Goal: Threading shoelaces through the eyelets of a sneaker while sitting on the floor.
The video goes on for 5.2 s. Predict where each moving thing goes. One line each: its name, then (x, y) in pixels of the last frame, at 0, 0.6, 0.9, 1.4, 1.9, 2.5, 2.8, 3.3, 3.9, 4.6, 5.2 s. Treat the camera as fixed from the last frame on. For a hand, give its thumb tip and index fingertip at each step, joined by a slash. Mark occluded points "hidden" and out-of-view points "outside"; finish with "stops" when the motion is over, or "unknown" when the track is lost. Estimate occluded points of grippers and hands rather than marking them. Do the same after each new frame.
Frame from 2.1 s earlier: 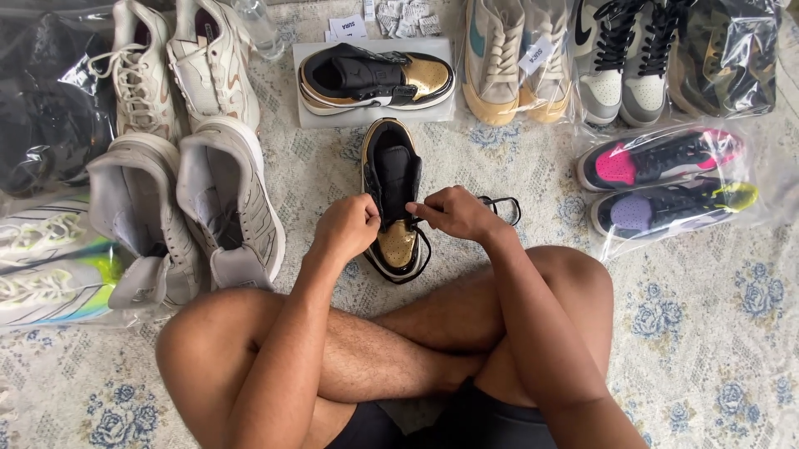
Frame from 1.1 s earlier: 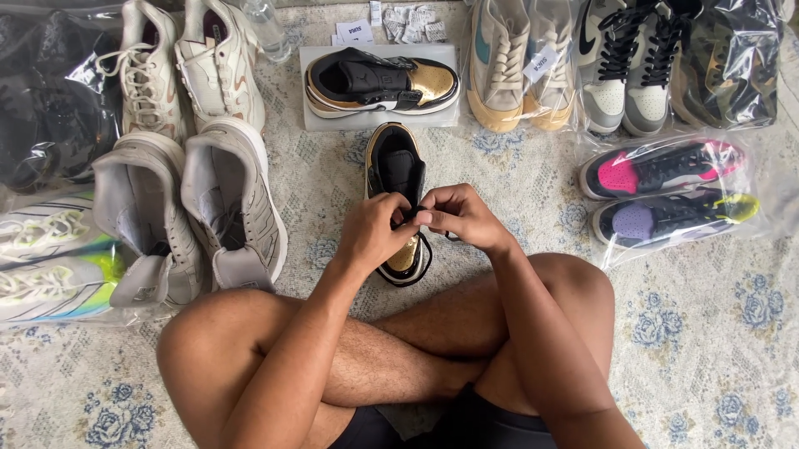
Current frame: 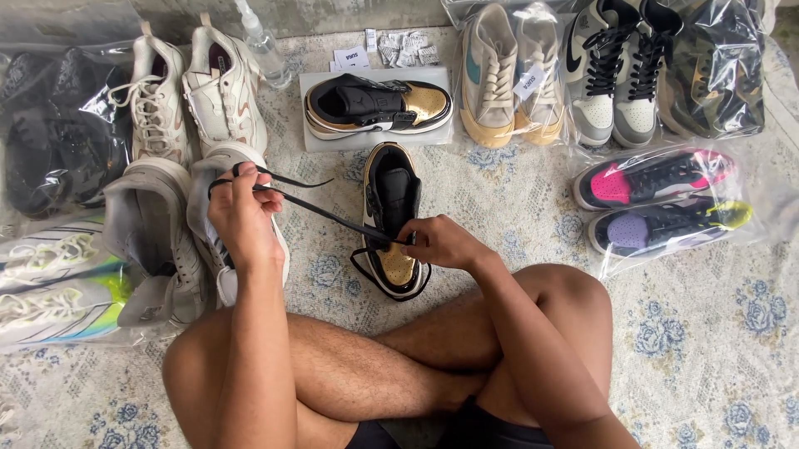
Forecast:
black shoelace: (343, 221) (331, 230) (334, 235) (337, 226) (347, 234) (352, 236) (351, 238) (355, 236) (435, 243) (409, 246) (423, 234)
left hand: (251, 168)/(248, 169) (386, 248)/(379, 223) (390, 245)/(385, 235) (399, 246)/(397, 229) (413, 245)/(411, 241) (411, 248)/(409, 243) (407, 248)/(409, 239) (409, 245)/(413, 239) (394, 242)/(405, 237) (377, 241)/(369, 244) (413, 242)/(410, 217)
right hand: (407, 252)/(401, 242) (416, 252)/(411, 244) (424, 250)/(421, 240) (438, 256)/(434, 246) (427, 254)/(431, 252) (424, 257)/(436, 258) (434, 258)/(445, 265) (414, 288)/(427, 292) (460, 218)/(444, 222) (503, 198)/(493, 188) (506, 188)/(494, 175)

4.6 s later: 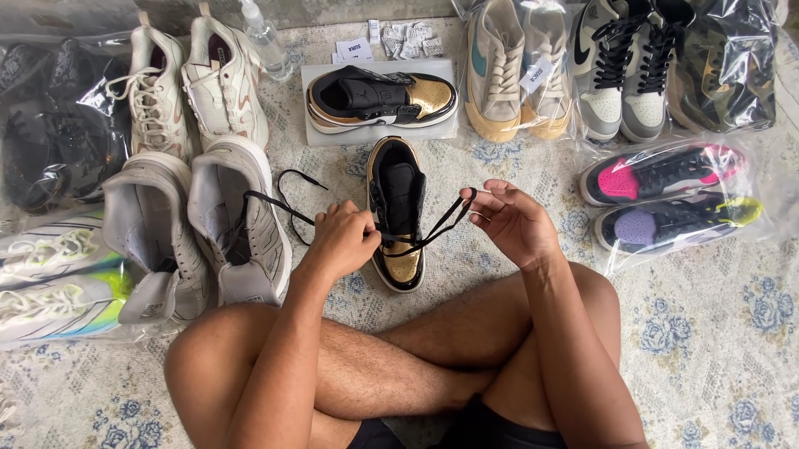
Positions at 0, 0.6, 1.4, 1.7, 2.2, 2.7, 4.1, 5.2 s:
black shoelace: (406, 242) (420, 230) (377, 230) (385, 227) (386, 229) (389, 230) (395, 239) (376, 250)
left hand: (374, 237)/(366, 240) (410, 238)/(407, 213) (367, 192)/(373, 206) (370, 204)/(369, 228) (368, 200)/(358, 230) (379, 241)/(379, 219) (362, 242)/(360, 254) (321, 277)/(322, 281)
right hand: (502, 192)/(491, 182) (504, 182)/(492, 169) (442, 240)/(431, 220) (426, 253)/(414, 239) (414, 258)/(411, 245) (421, 241)/(422, 246) (433, 214)/(442, 249) (426, 245)/(426, 248)

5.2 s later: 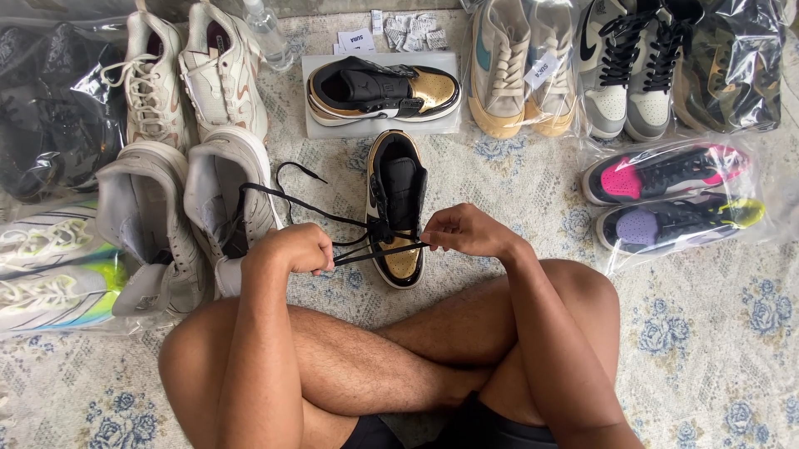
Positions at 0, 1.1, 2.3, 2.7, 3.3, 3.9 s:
black shoelace: (377, 244) (373, 238) (375, 239) (378, 239) (391, 233) (401, 235)
left hand: (321, 271)/(322, 274) (335, 274)/(333, 275) (340, 264)/(342, 267) (345, 260)/(345, 264) (367, 234)/(362, 244) (381, 237)/(381, 244)
right hand: (428, 239)/(427, 243) (396, 230)/(396, 232) (415, 238)/(411, 235) (413, 233)/(408, 233) (420, 205)/(418, 208) (434, 213)/(427, 212)

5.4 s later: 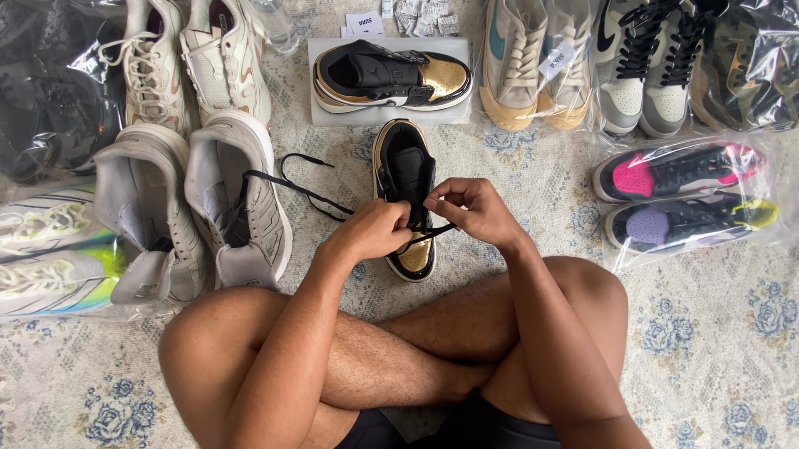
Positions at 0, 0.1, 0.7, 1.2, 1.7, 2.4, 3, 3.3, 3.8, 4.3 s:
black shoelace: (418, 234) (417, 235) (416, 234) (417, 231) (414, 234) (416, 230) (394, 213) (402, 189) (397, 186) (375, 179)
left hand: (405, 234)/(394, 236) (403, 229)/(390, 233) (394, 226)/(380, 231) (406, 208)/(392, 215) (399, 191)/(416, 155) (406, 207)/(404, 200) (399, 183)/(399, 182) (402, 184)/(404, 187) (380, 174)/(370, 195) (274, 136)/(288, 174)
right hand: (434, 207)/(430, 205) (432, 207)/(430, 205) (432, 210)/(430, 206) (429, 210)/(426, 206) (430, 210)/(427, 207) (428, 210)/(425, 206) (410, 218)/(414, 209) (414, 202)/(419, 214) (420, 201)/(424, 214) (421, 202)/(429, 218)

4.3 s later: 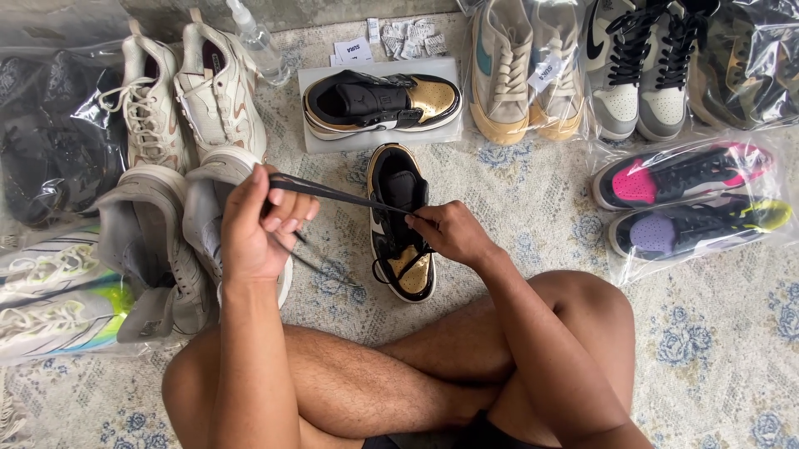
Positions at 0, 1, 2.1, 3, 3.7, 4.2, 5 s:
black shoelace: (362, 202) (396, 251) stops
left hand: (258, 169)/(273, 204) (411, 219)/(404, 243) (386, 217)/(389, 209) (389, 220)/(397, 201) (383, 213)/(391, 196) (380, 209)/(388, 201) (385, 217)/(395, 209)
right hand: (412, 220)/(422, 236) (398, 247)/(388, 199) (407, 224)/(401, 221) (406, 215)/(399, 207) (407, 217)/(399, 212) (408, 212)/(407, 215) (405, 226)/(404, 212)

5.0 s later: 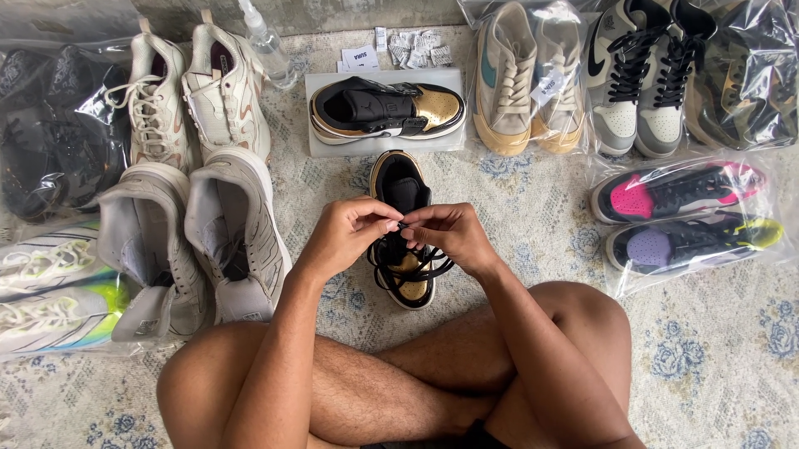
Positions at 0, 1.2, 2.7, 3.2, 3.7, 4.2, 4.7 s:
black shoelace: (402, 259) (394, 257) (387, 239) (391, 230) (391, 231) (387, 241) (387, 240)
left hand: (390, 225)/(399, 217) (384, 221)/(387, 210) (324, 175)/(328, 170) (322, 176)/(324, 171) (328, 178)/(330, 173) (337, 179)/(336, 174) (336, 185)/(336, 178)
right hand: (408, 235)/(407, 220) (402, 230)/(399, 226) (403, 230)/(395, 246) (401, 224)/(401, 210) (401, 231)/(401, 225) (401, 239)/(397, 238) (395, 231)/(396, 241)

